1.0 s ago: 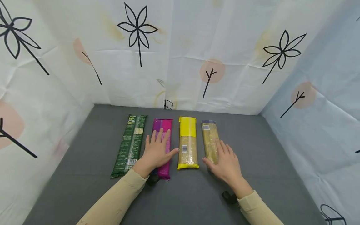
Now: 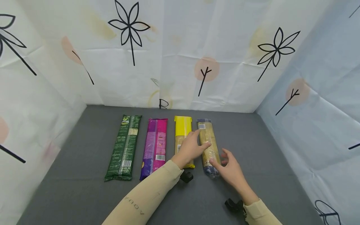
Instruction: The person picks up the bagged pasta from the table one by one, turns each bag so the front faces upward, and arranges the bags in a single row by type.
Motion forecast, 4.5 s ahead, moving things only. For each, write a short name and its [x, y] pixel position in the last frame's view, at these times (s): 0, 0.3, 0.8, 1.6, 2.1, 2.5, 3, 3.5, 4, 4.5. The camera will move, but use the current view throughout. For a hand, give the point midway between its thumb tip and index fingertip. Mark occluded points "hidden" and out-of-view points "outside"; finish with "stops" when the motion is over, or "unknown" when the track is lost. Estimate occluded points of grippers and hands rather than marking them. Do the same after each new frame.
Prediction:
clear spaghetti bag with navy label: [208, 146] [208, 146] [209, 145] [208, 145] [208, 144] [207, 143] [204, 139] [202, 135] [198, 135] [200, 142]
left hand: [204, 136] [206, 139] [208, 144] stops
right hand: [217, 154] [216, 157] [214, 158] [211, 161] [211, 162] [210, 160] [212, 160] [205, 162] [200, 162] [210, 152]

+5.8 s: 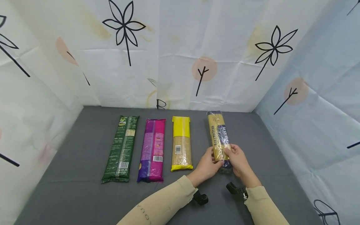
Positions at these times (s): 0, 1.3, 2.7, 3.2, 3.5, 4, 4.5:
yellow spaghetti bag: [182, 142] [182, 142] [181, 142] [182, 144] [183, 147] [183, 150] [183, 152]
left hand: [219, 154] [213, 153] [178, 131] [178, 134] [178, 134] [174, 123] [172, 125]
right hand: [226, 147] [225, 142] [186, 151] [185, 154] [187, 158] [187, 160] [187, 162]

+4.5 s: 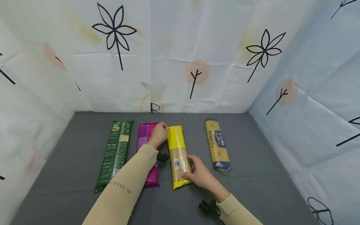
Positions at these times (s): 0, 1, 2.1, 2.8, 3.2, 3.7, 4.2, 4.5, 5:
yellow spaghetti bag: [179, 156] [178, 152] [183, 142] [178, 137] [177, 142] [176, 144] [174, 147] stops
left hand: [167, 129] [162, 122] [165, 120] [167, 125] [169, 131] stops
right hand: [183, 166] [182, 165] [190, 154] [189, 151] [185, 154] [183, 158] stops

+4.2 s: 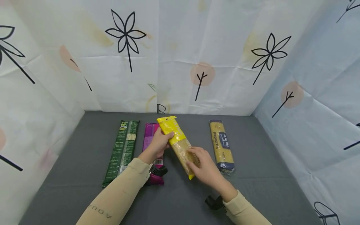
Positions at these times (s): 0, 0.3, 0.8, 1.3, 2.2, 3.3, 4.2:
yellow spaghetti bag: [179, 146] [180, 147] [181, 148] [185, 145] [199, 142] stops
left hand: [171, 129] [171, 129] [173, 129] [177, 132] [196, 152] [196, 157] [190, 155]
right hand: [186, 158] [188, 155] [187, 157] [192, 153] [204, 147] [204, 150] [202, 143]

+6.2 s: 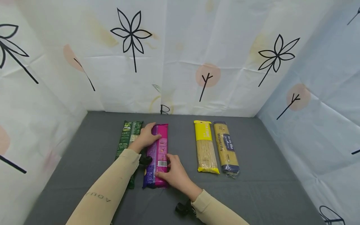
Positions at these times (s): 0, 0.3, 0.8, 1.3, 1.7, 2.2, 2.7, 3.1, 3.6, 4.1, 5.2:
pink and purple spaghetti bag: [157, 154] [157, 156] [158, 159] [157, 159] [157, 157] [160, 153] [164, 149] [168, 141] [169, 135] [168, 137] [166, 141]
left hand: [156, 129] [156, 131] [155, 130] [153, 129] [148, 124] [150, 119] [151, 118] [155, 116] [157, 117] [156, 121] [148, 121]
right hand: [159, 164] [160, 167] [161, 170] [161, 169] [162, 165] [166, 162] [170, 158] [176, 151] [178, 151] [175, 153] [175, 152]

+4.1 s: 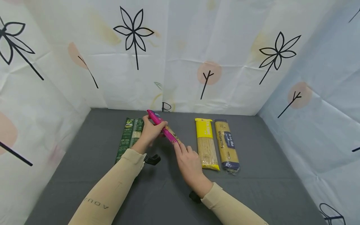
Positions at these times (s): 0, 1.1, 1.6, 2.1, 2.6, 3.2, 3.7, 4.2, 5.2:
pink and purple spaghetti bag: [168, 133] [166, 137] [167, 144] [168, 147] [178, 144] stops
left hand: [157, 118] [149, 118] [155, 119] [159, 124] [172, 137] [174, 141] [172, 145] stops
right hand: [175, 149] [175, 148] [176, 149] [177, 151] [183, 149] [185, 148] [183, 150] [184, 150] [184, 146]

